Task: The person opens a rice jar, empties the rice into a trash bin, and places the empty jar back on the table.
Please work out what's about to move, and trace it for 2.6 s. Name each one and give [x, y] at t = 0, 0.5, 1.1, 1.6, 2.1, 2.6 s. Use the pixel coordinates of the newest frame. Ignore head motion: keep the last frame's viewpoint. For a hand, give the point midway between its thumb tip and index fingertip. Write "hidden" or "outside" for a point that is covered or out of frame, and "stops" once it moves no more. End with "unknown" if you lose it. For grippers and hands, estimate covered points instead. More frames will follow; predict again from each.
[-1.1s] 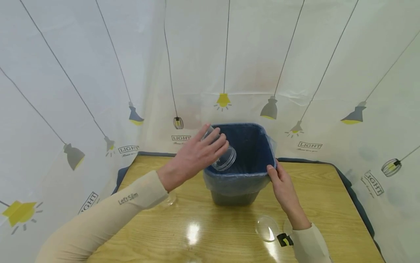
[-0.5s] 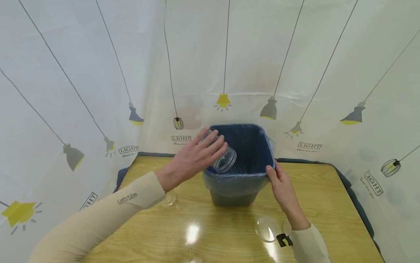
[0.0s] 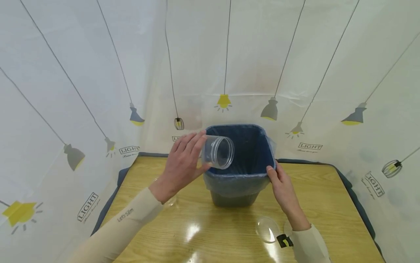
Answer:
clear plastic jar: [213, 151] [190, 154] [177, 173] [179, 190] [187, 200] [189, 203]
left hand: [209, 150] [193, 153] [183, 168] [185, 186] [191, 196] [191, 200]

